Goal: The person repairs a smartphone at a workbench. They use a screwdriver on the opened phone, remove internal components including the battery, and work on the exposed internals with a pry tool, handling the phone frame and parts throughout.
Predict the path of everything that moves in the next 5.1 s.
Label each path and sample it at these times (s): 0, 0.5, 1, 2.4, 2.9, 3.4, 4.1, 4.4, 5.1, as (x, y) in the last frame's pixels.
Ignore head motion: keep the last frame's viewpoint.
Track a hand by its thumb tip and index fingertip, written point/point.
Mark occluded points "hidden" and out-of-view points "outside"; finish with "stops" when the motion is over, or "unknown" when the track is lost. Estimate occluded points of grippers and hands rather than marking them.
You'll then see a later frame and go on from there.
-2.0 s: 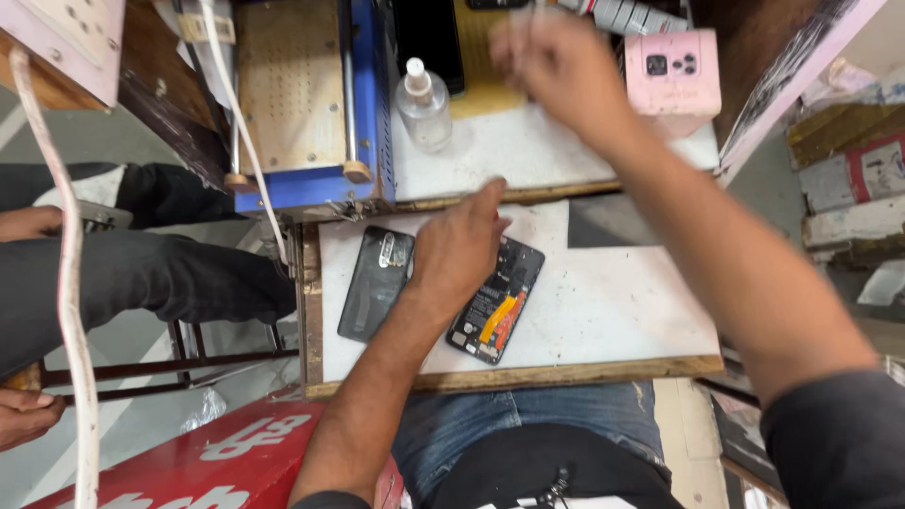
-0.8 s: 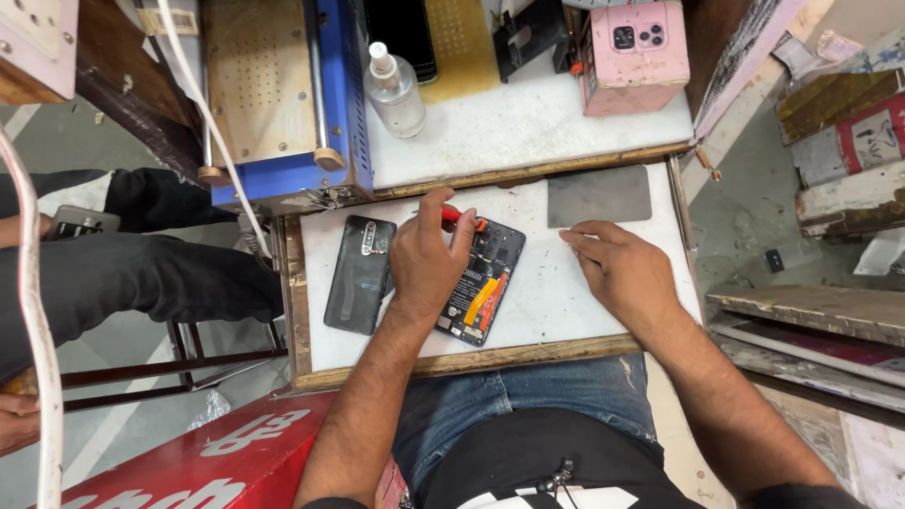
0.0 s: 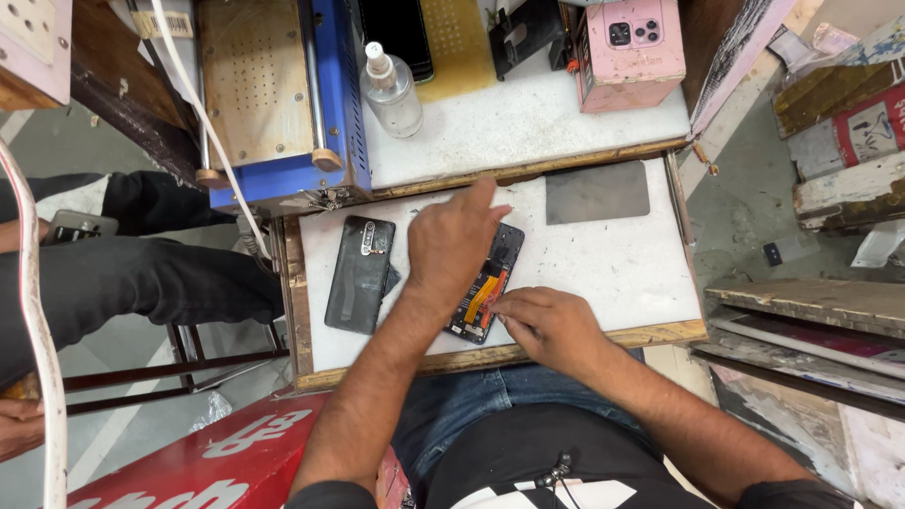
red precision screwdriver: hidden hidden (483, 214) hidden hidden hidden (476, 212) (461, 219) (478, 235)
left hand: (501, 215)/(491, 189) (492, 217)/(488, 185) (491, 220)/(483, 181) (498, 222)/(490, 191) (496, 216)/(490, 193) (496, 215)/(488, 196) (492, 213)/(474, 185) (478, 221)/(454, 194) (482, 240)/(483, 211)
right hand: (507, 322)/(493, 309) (508, 323)/(495, 310) outside outside (582, 271)/(581, 263) (510, 246)/(503, 219) (507, 235)/(505, 218) (536, 249)/(551, 239) (526, 261)/(524, 246)

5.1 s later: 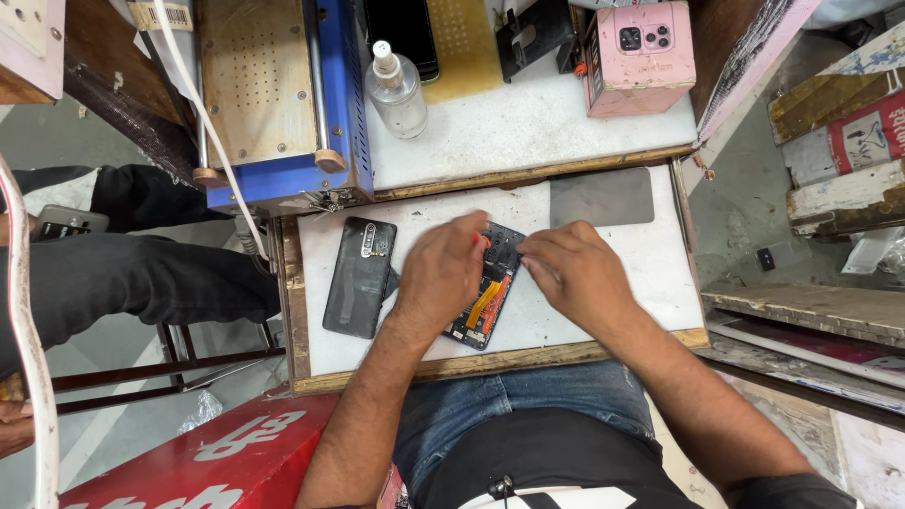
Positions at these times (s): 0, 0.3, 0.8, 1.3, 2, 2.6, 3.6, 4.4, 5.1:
red precision screwdriver: (478, 239) hidden hidden hidden hidden (469, 228) (464, 250) (443, 242) hidden
left hand: (481, 244)/(483, 215) (490, 240)/(499, 209) (490, 233)/(488, 201) (487, 231)/(483, 203) (490, 232)/(483, 206) (489, 220)/(468, 202) (473, 250)/(458, 224) (451, 239)/(434, 213) (470, 237)/(459, 213)
right hand: (526, 265)/(524, 250) (514, 269)/(514, 236) (512, 266)/(513, 236) (513, 265)/(512, 235) (515, 263)/(512, 235) (515, 260)/(510, 232) (553, 273)/(544, 256) (529, 277)/(525, 254) (518, 282)/(512, 256)

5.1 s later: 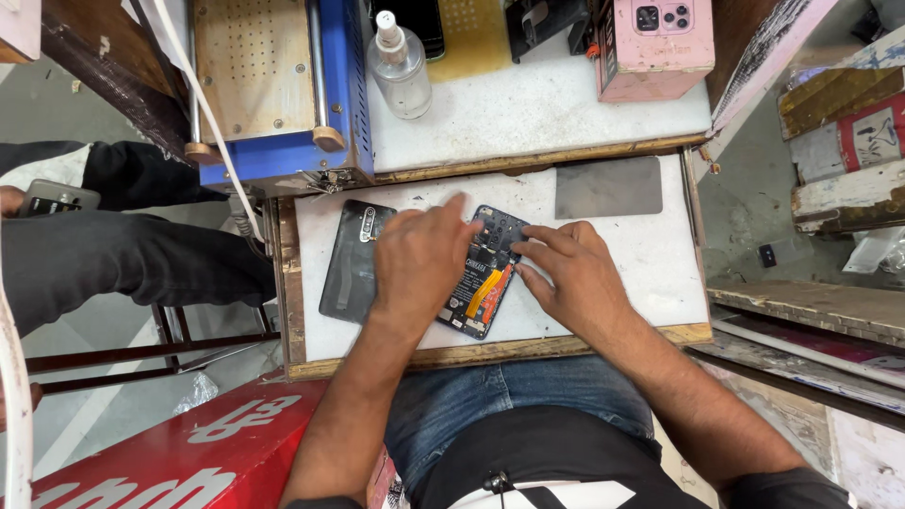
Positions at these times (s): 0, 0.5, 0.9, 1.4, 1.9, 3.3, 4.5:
red precision screwdriver: hidden hidden (467, 234) (466, 233) (462, 225) (422, 232) (433, 232)
left hand: (473, 225)/(462, 200) (473, 230)/(463, 215) (470, 228)/(476, 204) (469, 226)/(471, 200) (468, 229)/(468, 208) (440, 229)/(412, 204) (451, 232)/(426, 204)
right hand: (520, 272)/(515, 245) (497, 291)/(489, 266) (498, 295)/(491, 267) (497, 296)/(492, 272) (500, 288)/(494, 269) (484, 250)/(476, 234) (500, 233)/(503, 224)

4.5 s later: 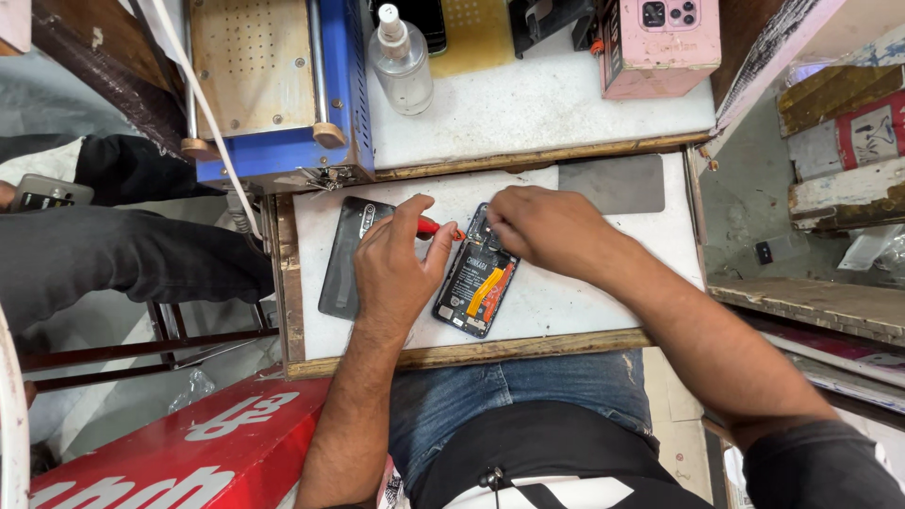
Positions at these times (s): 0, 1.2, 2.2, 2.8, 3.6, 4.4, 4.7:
red precision screwdriver: (434, 229) (444, 227) (417, 221) (404, 245) stops
left hand: (451, 229)/(427, 200) (459, 226)/(445, 199) (429, 216)/(401, 183) (478, 273)/(455, 237) (485, 273)/(468, 251) (624, 490)/(645, 471) unknown
right hand: (501, 230)/(504, 220) (490, 245)/(484, 227) (500, 234)/(505, 228) (533, 254)/(531, 222) (502, 265)/(512, 236) (509, 254)/(517, 232) (518, 257)/(512, 234)

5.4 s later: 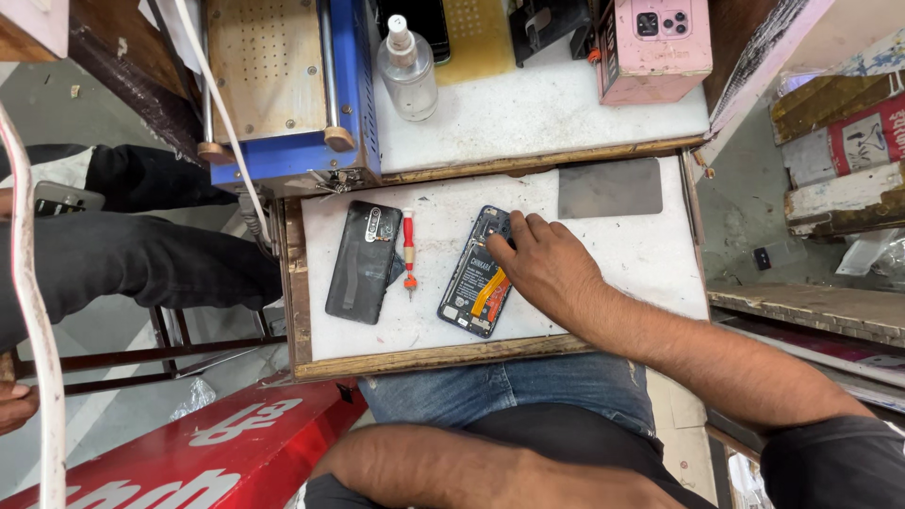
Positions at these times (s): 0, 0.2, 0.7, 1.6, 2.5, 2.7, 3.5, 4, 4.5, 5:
opened blue-edged smartphone: (482, 273) (482, 271) (489, 265) (497, 266) (509, 263) (508, 262) (495, 241) (497, 231) (496, 274) (489, 252)
left hand: outside (593, 442)/(601, 417) (494, 283)/(484, 271) (493, 247)/(494, 237) (504, 264)/(501, 251) (504, 263)/(500, 253) (528, 262)/(524, 252) (519, 253)/(511, 248) (498, 260)/(476, 240) (472, 251)/(463, 232)
right hand: (519, 260)/(508, 238) (515, 259)/(506, 237) (517, 253)/(512, 227) (535, 261)/(545, 204) (518, 258)/(513, 205) (522, 250)/(512, 214) (541, 245)/(516, 210) (526, 245)/(511, 211) (526, 244)/(512, 212) (583, 260)/(568, 239)

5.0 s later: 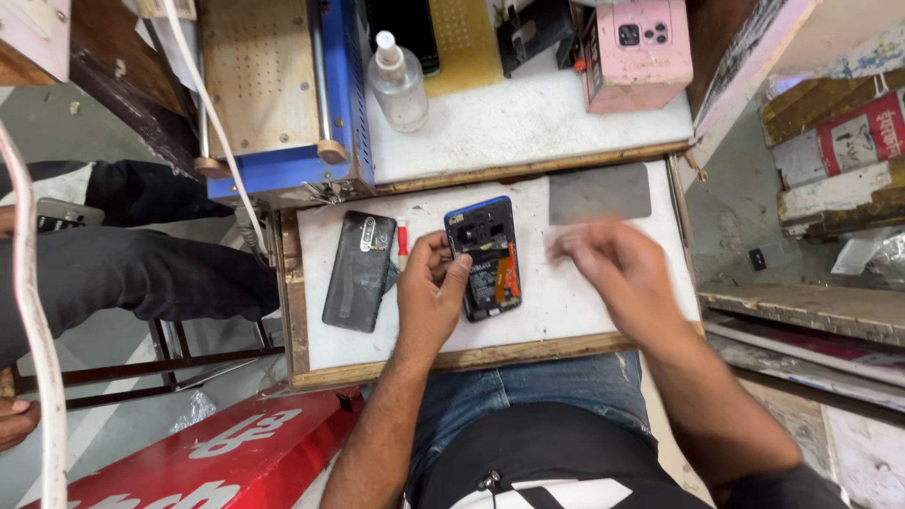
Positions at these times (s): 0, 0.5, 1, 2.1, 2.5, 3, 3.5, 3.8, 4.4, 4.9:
opened blue-edged smartphone: (484, 259) (480, 262) (480, 260) (504, 261) (515, 264) (518, 248) stops
small thin metal pry tool: hidden hidden hidden hidden hidden (312, 187) (396, 217) (471, 219) (477, 215) (481, 212)
left hand: (466, 258)/(457, 240) (461, 255)/(453, 236) (461, 252)/(453, 233) (508, 290)/(482, 273) (502, 282)/(484, 258) (328, 206)/(316, 193) (403, 226)/(393, 213) (470, 226)/(466, 214) (480, 218)/(473, 212) (476, 217)/(477, 212)
right hand: (573, 264)/(558, 244) outside outside (522, 289)/(519, 239) (518, 263)/(525, 224) (515, 221)/(506, 200) (519, 224)/(513, 195) (520, 226)/(516, 198) (520, 238)/(517, 204) (522, 231)/(516, 206)

